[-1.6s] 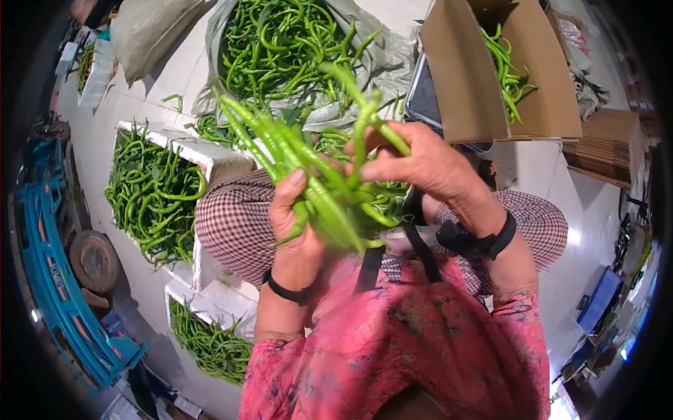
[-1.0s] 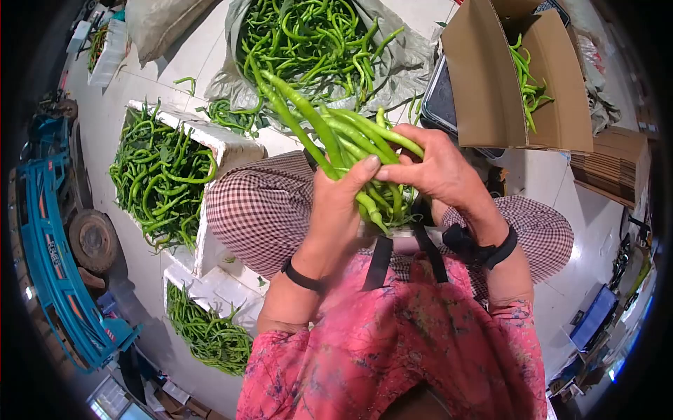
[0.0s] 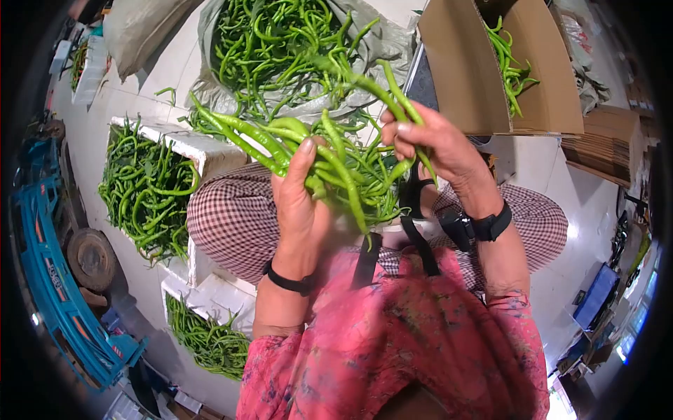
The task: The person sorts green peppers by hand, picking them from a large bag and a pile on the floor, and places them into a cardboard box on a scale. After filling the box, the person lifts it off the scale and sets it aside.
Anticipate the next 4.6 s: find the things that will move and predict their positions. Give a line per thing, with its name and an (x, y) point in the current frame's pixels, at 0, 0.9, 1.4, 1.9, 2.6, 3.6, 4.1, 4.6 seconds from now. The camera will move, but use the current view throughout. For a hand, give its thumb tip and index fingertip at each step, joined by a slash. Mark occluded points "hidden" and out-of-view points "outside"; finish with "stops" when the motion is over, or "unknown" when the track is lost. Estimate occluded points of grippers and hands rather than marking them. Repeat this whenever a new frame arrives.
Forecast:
bunch of green peppers: (294, 152) (289, 161) (292, 161) (305, 159) (333, 139) (317, 169) (359, 156) (333, 162)
handful of green peppers: (397, 105) (374, 131) (418, 100) (479, 38) (508, 45) hidden hidden hidden
handful of green peppers: hidden hidden hidden hidden hidden (418, 126) (405, 120) (435, 155)
left hand: (304, 144)/(306, 136) (297, 146)/(316, 140) (295, 154)/(317, 142) (314, 154)/(327, 152) (346, 143)/(346, 129) (337, 160)/(349, 150) (393, 182)/(389, 178) (358, 155)/(367, 133)
right hand: (400, 126)/(380, 116) (354, 153)/(351, 143) (411, 118)/(391, 100) (485, 58)/(450, 31) (533, 41)/(532, 25) (424, 131)/(407, 134) (380, 148)/(384, 144) (411, 178)/(408, 171)

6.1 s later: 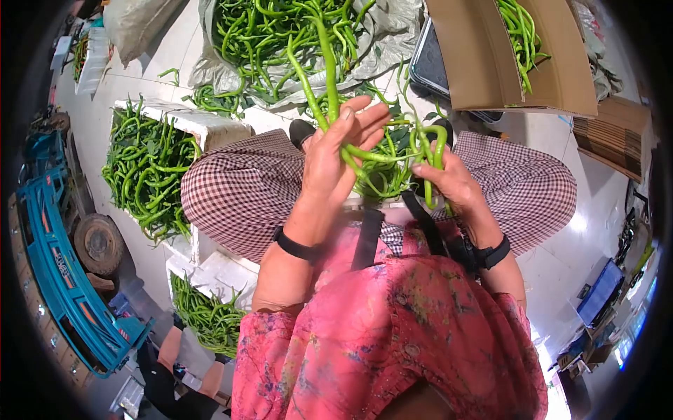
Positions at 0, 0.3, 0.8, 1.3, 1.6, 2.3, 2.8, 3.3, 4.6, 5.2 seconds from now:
bunch of green peppers: (328, 110) (332, 110) (346, 115) (367, 117) (365, 117) (429, 114) (613, 84) (548, 41) hidden hidden
handful of green peppers: (431, 155) (437, 160) (450, 152) (438, 126) (438, 134) hidden hidden hidden hidden hidden
left hand: (348, 111)/(366, 100) (344, 111)/(356, 104) (362, 120)/(364, 108) (388, 132)/(386, 112) (385, 128)/(385, 111) (398, 150)/(397, 112) (220, 153)/(233, 113) (244, 90)/(249, 82) (253, 47)/(250, 43) (285, 14)/(268, 16)
right hand: (414, 167)/(418, 150) (421, 174)/(422, 166) (444, 146)/(428, 137) (421, 143)/(410, 120) (411, 149)/(405, 127) (426, 105)/(409, 85) (626, 110)/(583, 36) (562, 59)/(560, 50) (354, 33)/(362, 36) (305, 7)/(317, 5)

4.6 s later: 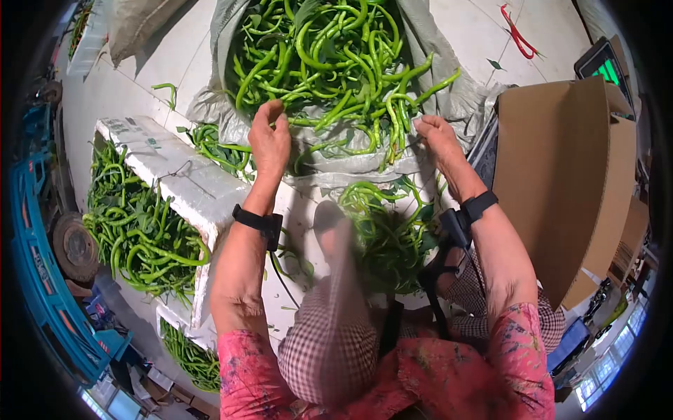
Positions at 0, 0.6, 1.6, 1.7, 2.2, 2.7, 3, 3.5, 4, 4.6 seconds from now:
bunch of green peppers: hidden hidden hidden hidden (316, 113) (301, 128) (320, 129) (325, 124) (335, 128) (355, 120)
handful of green peppers: hidden hidden hidden hidden (400, 131) (428, 116) (426, 113) (392, 115) (385, 109) (387, 110)
left hand: (284, 114)/(280, 104) (335, 72)/(309, 64) (304, 144)/(272, 121) (322, 138)/(305, 107) (334, 134)/(324, 118) (316, 136)/(312, 128) (323, 143)/(325, 133) (333, 142)/(320, 135) (345, 132)/(355, 137) (363, 118)/(360, 111)
right hand: (414, 123)/(418, 121) (368, 74)/(376, 65) (392, 123)/(402, 115) (397, 121)/(404, 123) (384, 114)/(382, 119) (421, 107)/(413, 106) (410, 114)/(407, 110) (380, 119)/(377, 108) (377, 116)/(369, 105) (382, 115)/(366, 107)

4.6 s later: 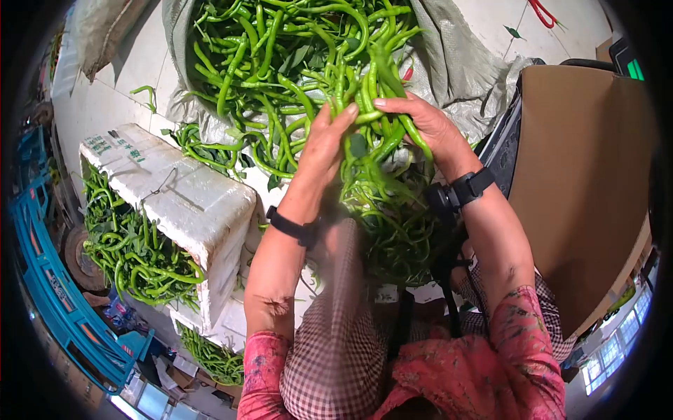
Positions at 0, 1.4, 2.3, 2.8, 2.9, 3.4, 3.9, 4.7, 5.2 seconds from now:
bunch of green peppers: (347, 110) (391, 112) (467, 304) hidden hidden hidden outside (438, 414) (446, 379)
handful of green peppers: (387, 97) hidden hidden (562, 412) hidden (555, 403) (501, 328) (471, 417) (484, 380)
left hand: (356, 108)/(354, 97) (432, 150)/(406, 91) (497, 338)/(513, 232) unknown
right hand: (379, 105)/(360, 94) (435, 106)/(386, 91) (506, 355)/(473, 233) unknown

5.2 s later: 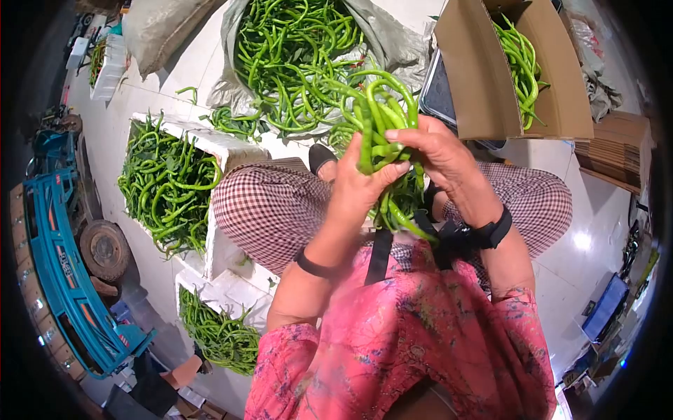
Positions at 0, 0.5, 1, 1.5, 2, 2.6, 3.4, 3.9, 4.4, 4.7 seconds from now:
bunch of green peppers: (381, 131) (378, 157) (362, 142) (353, 155) (364, 151) (373, 146) (388, 151) (363, 156) (371, 167) (365, 163)
handful of green peppers: (405, 110) (415, 133) (433, 143) (454, 134) (460, 124) (599, 71) hidden hidden hidden hidden
handful of green peppers: hidden hidden hidden hidden hidden hidden hidden (427, 123) (448, 110) (461, 103)
left hand: (402, 166)/(387, 130) (391, 150)/(393, 133) (380, 140)/(370, 127) (356, 135)/(352, 119) (373, 144)/(368, 124) (383, 138)/(377, 122) (397, 147)/(399, 127) (352, 130)/(367, 113) (346, 130)/(367, 118) (352, 133)/(361, 122)
right hand: (391, 132)/(378, 127) (414, 118)/(394, 114) (422, 137)/(412, 127) (459, 118)/(442, 103) (468, 118)/(440, 90) (607, 39)/(588, 27) (397, 166)/(389, 149) (423, 130)/(413, 121) (446, 112)/(435, 105) (455, 109)/(449, 103)

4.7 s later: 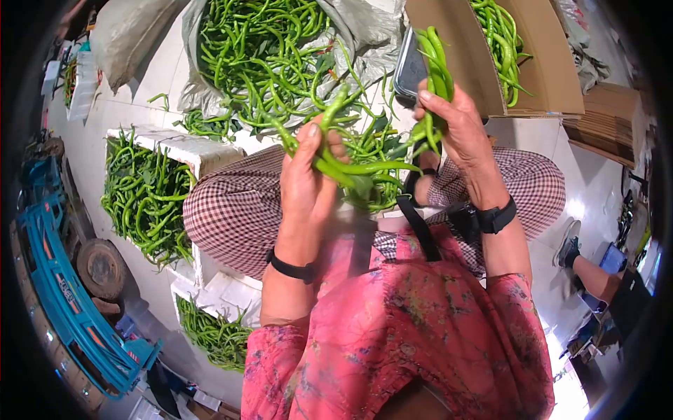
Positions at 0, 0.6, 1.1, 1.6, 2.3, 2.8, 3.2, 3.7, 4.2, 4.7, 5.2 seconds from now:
bunch of green peppers: (331, 161) (331, 161) (342, 161) (361, 174) hidden hidden hidden hidden hidden hidden hidden
handful of green peppers: (435, 84) (380, 124) (372, 143) (418, 110) (448, 102) (597, 45) (514, 22) (496, 46) hidden hidden hidden
left hand: (313, 131)/(323, 116) (331, 135)/(340, 114) (327, 126)/(348, 114) (318, 129)/(344, 118) (378, 173)/(373, 145) (374, 170)/(378, 148) (392, 154)/(393, 134) (420, 143)/(420, 130) (428, 135)/(427, 126) stops
right hand: (426, 92)/(420, 85) (377, 153)/(377, 134) (370, 172)/(367, 150) (418, 129)/(404, 117) (446, 141)/(433, 116) (598, 63)/(585, 41) (532, 70)/(531, 33) (504, 12)/(500, 1) outside outside outside

